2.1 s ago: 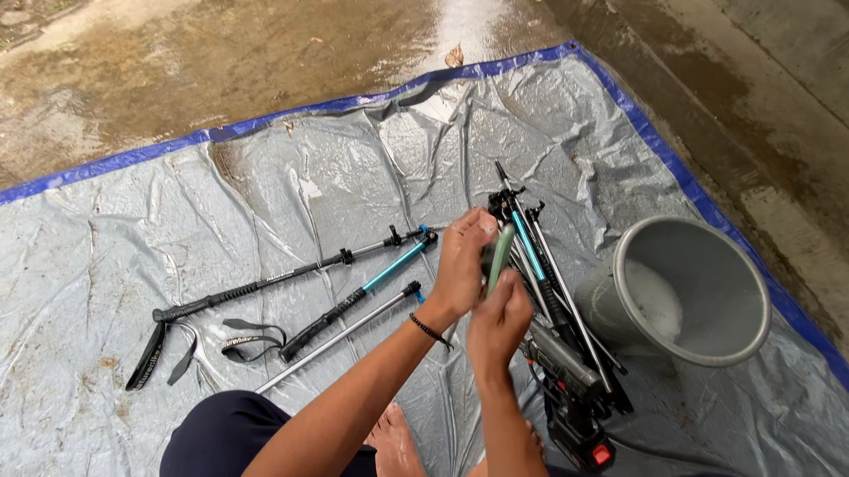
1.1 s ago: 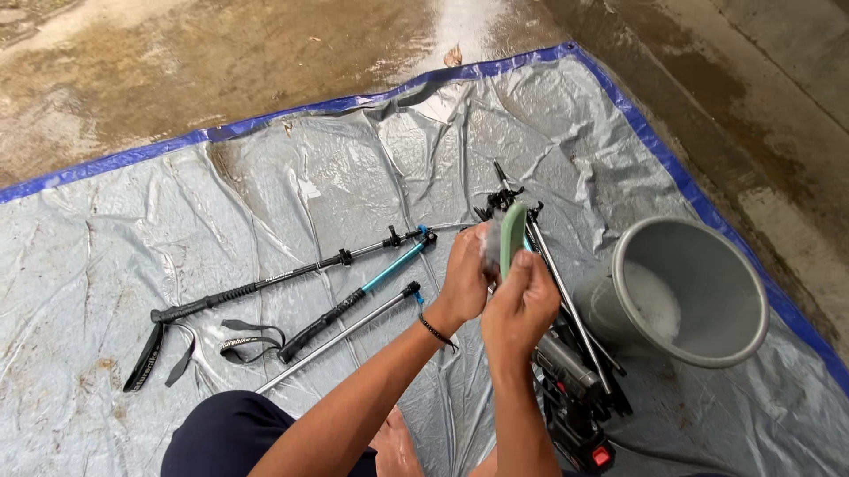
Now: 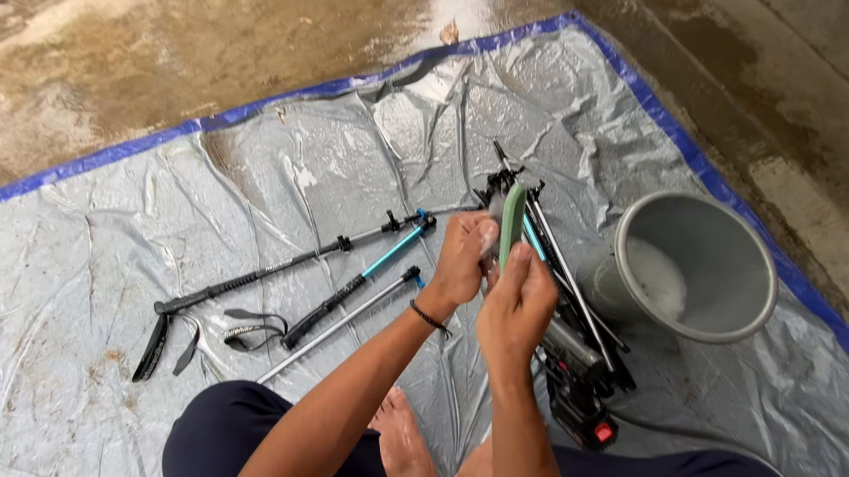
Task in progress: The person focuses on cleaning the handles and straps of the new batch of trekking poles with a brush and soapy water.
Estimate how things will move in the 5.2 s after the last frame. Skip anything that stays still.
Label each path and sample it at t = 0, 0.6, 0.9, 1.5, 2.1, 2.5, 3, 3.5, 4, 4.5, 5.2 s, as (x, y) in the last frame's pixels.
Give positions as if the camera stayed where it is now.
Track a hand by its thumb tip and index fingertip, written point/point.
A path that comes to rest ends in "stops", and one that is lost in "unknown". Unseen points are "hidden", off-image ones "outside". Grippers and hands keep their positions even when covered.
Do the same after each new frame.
green scrub brush: (511, 224) (490, 246) (499, 224) (473, 268) (494, 239) (490, 239) (500, 226) (462, 250) (458, 260) (453, 250) (461, 241)
trekking pole with soapy strap: (488, 261) (470, 256) (469, 254) (463, 256) (469, 258) (462, 260) (466, 260) (444, 250) (439, 257) (427, 254) (436, 253)
left hand: (495, 228)/(489, 264) (488, 206)/(487, 216) (487, 211)/(479, 216) (472, 218)/(449, 211) (480, 226)/(479, 238) (478, 218)/(470, 243) (475, 224)/(469, 236) (453, 217)/(450, 224) (451, 213)/(446, 228) (441, 206)/(437, 228) (449, 213)/(445, 227)
right hand: (520, 260)/(492, 293) (500, 264)/(469, 292) (510, 250)/(473, 278) (482, 287)/(452, 299) (498, 273)/(473, 290) (495, 272)/(467, 296) (505, 251)/(465, 277) (468, 272)/(440, 291) (466, 271)/(441, 300) (464, 268)/(439, 296) (468, 261)/(438, 280)

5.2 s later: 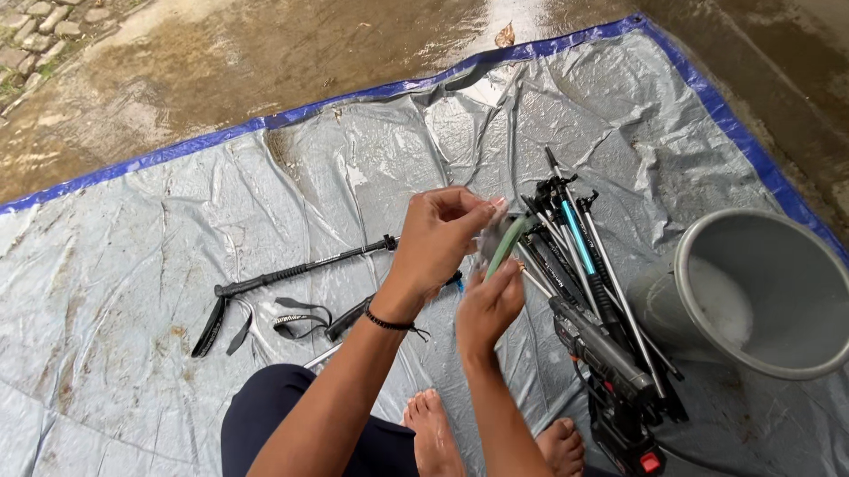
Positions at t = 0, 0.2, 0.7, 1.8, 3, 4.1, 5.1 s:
green scrub brush: (505, 246) (505, 245) (525, 222) (474, 270) (541, 248) (485, 263) (556, 271)
trekking pole with soapy strap: (482, 257) (477, 264) (477, 256) (455, 266) (511, 272) (466, 254) (553, 262)
left hand: (498, 218)/(492, 232) (497, 220)/(494, 233) (493, 218)/(487, 226) (477, 212)/(475, 226) (538, 235)/(535, 235) (496, 210)/(491, 216) (579, 240)/(560, 263)
right hand: (512, 268)/(480, 284) (508, 259)/(483, 283) (530, 247)/(487, 270) (488, 278)/(461, 309) (557, 263)/(518, 290) (496, 277)/(465, 298) (557, 297)/(516, 318)

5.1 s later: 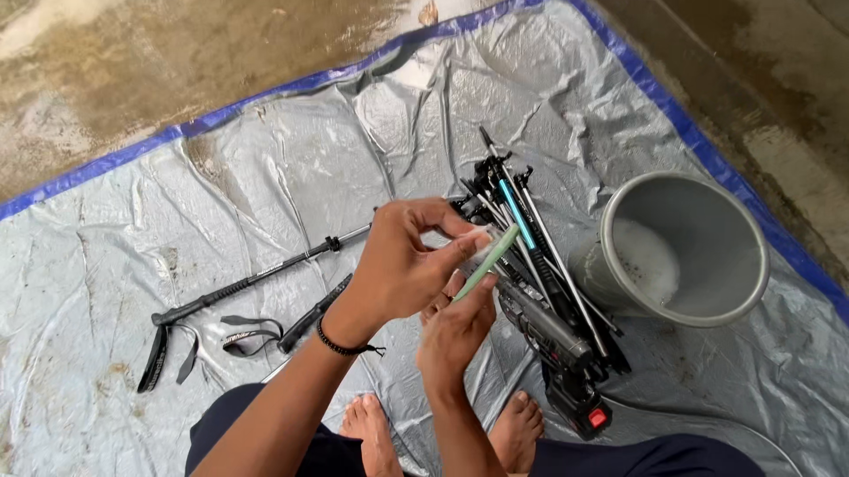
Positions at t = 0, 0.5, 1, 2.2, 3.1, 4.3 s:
green scrub brush: (486, 262) (482, 274) (473, 278) (473, 261) (459, 282) (470, 266)
trekking pole with soapy strap: (466, 266) (469, 269) (462, 263) (467, 246) (454, 260) (455, 263)
left hand: (487, 242)/(473, 266) (492, 236)/(489, 246) (484, 229)/(482, 246) (462, 233)/(465, 239) (461, 243)/(459, 254) (461, 234)/(466, 237)
right hand: (489, 288)/(452, 314) (488, 290)/(463, 319) (484, 291)/(459, 318) (490, 275)/(453, 305) (472, 293)/(451, 331) (483, 281)/(450, 313)

